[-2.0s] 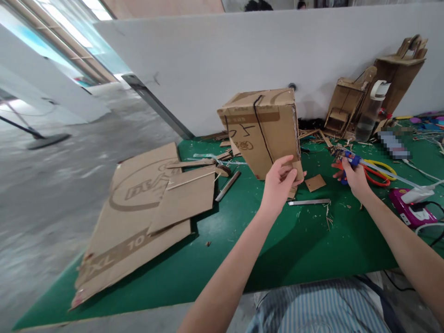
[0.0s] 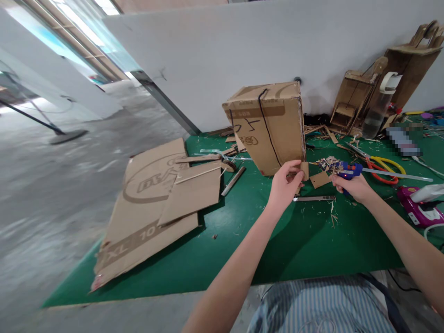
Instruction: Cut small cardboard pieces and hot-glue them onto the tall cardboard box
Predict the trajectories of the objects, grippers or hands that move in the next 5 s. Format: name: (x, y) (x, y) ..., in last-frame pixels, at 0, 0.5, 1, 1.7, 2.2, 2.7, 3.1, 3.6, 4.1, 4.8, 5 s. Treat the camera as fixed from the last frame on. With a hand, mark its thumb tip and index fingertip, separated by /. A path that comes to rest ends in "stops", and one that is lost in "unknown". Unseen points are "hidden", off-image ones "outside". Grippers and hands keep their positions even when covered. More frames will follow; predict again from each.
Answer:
left hand: (303, 173)/(302, 163) (301, 174)/(300, 164) (300, 172)/(300, 164) (305, 174)/(305, 171) (306, 174)/(305, 172) (305, 173)/(305, 171) (305, 173)/(304, 171) (304, 172)/(302, 170) stops

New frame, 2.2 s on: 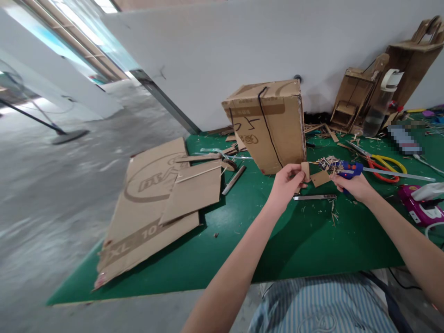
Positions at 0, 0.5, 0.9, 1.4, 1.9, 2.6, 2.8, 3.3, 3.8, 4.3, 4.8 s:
right hand: (327, 175)/(335, 182) (327, 177)/(335, 184) (326, 178)/(335, 185) (325, 179)/(331, 185) (324, 180)/(329, 184) (324, 183)/(325, 182) (324, 183)/(325, 183) (324, 184)/(326, 185) (324, 182)/(326, 183) (326, 180)/(327, 181) (327, 177)/(331, 181)

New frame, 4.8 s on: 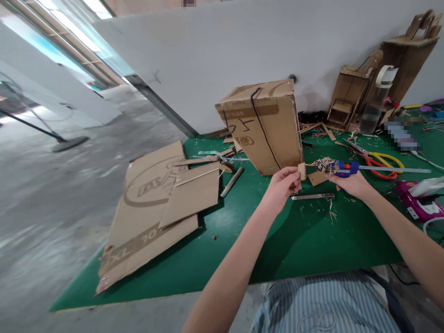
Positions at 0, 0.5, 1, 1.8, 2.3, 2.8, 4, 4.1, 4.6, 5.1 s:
blue hot glue gun: (343, 168) (344, 166) (344, 158) (340, 164) stops
cardboard square with hole: (317, 179) (317, 179) (317, 179) (317, 179) (316, 179) (324, 165) (314, 173) stops
small cardboard strip: (302, 171) (302, 171) (296, 167) (297, 167) (296, 167) (302, 170) (311, 175) stops
left hand: (301, 173)/(301, 173) (302, 172)/(299, 174) (296, 169)/(295, 168) (297, 170)/(296, 168) (298, 169)/(295, 168) (301, 173)/(297, 163) (306, 180)/(309, 167) (306, 180)/(309, 167) (307, 181)/(310, 169) (309, 182)/(310, 170)
right hand: (324, 176)/(328, 180) (325, 174)/(330, 177) (348, 165)/(348, 148) (350, 171)/(339, 153) (318, 184)/(310, 177) (330, 159)/(323, 159) (322, 169)/(318, 166) stops

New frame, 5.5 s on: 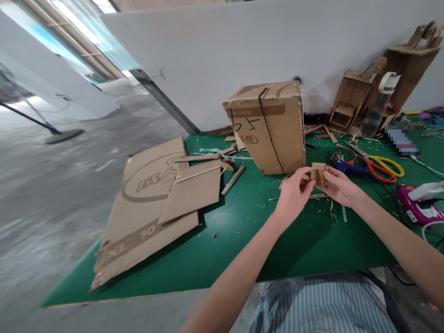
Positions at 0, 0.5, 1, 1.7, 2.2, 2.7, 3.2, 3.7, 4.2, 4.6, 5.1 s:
cardboard square with hole: (318, 174) (322, 172) (318, 176) (309, 172) (310, 171) (313, 171) (312, 171) (297, 162) (287, 158) (304, 169) (317, 177)
small cardboard strip: (314, 176) (320, 175) (319, 180) (311, 176) (312, 175) (315, 175) (315, 175) (299, 165) (288, 160) (304, 172) (318, 178)
left hand: (313, 182)/(314, 171) (313, 178)/(312, 166) (313, 177)/(313, 179) (304, 175)/(304, 180) (307, 177)/(310, 177) (309, 180)/(312, 181) (308, 179)/(311, 180) (295, 167)/(297, 170) (285, 162)/(283, 164) (299, 173)/(297, 177) (288, 173)/(294, 169)
right hand: (323, 173)/(320, 169) (327, 168)/(321, 164) (321, 172)/(321, 171) (315, 186)/(317, 177) (316, 182)/(319, 185) (316, 182)/(321, 188) (316, 181)/(318, 186) (315, 199)/(314, 192) (315, 196)/(315, 197) (316, 182)/(313, 173) (324, 177)/(321, 174)

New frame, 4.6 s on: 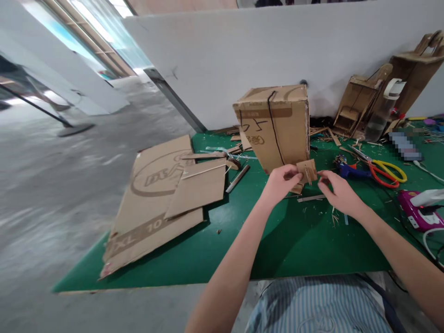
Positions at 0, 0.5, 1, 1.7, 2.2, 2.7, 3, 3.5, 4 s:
cardboard square with hole: (307, 171) (319, 179) stops
small cardboard strip: (307, 174) (320, 180) (322, 180) (319, 178) (319, 178) hidden hidden hidden hidden
cardboard wheel on stick axle: (233, 163) (233, 163) (233, 163) (233, 163) (233, 163) (230, 161) (214, 156) (269, 170) (300, 192)
left hand: (302, 175)/(300, 179) (292, 174)/(297, 170) (281, 175)/(286, 172) (284, 169)/(286, 165) (281, 176)/(284, 170) (242, 163)/(233, 160) (223, 154)/(205, 151) (280, 175)/(263, 159) (300, 196)/(305, 183)
right hand: (319, 184)/(316, 175) (327, 180)/(324, 176) (333, 176)/(327, 174) (330, 180)/(324, 175) (325, 179)/(323, 174) (317, 186)/(319, 168) (317, 186)/(317, 169) (319, 184)/(318, 169) (317, 195)/(309, 185)

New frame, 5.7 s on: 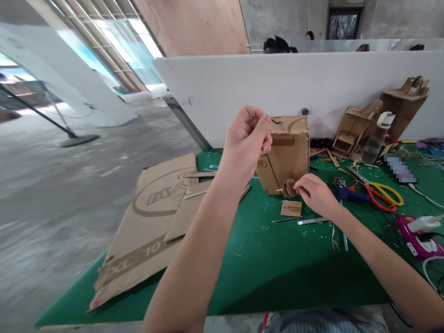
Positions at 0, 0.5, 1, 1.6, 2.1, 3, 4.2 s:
cardboard wheel on stick axle: (289, 189) (291, 184) (297, 190) (304, 185) (305, 193) hidden hidden
black cord: (266, 152) (252, 133) (241, 148) (237, 163) (263, 165) stops
left hand: (273, 114)/(263, 124) (268, 94)/(259, 102) (253, 112)/(252, 114) (259, 155)/(256, 150) (264, 189)/(263, 181) (283, 200)/(285, 203) unknown
right hand: (300, 188)/(294, 192) (299, 182)/(295, 185) (306, 190)/(300, 194) (313, 185)/(306, 189) (312, 193)/(307, 195) (292, 213)/(297, 201) (298, 210)/(299, 194)

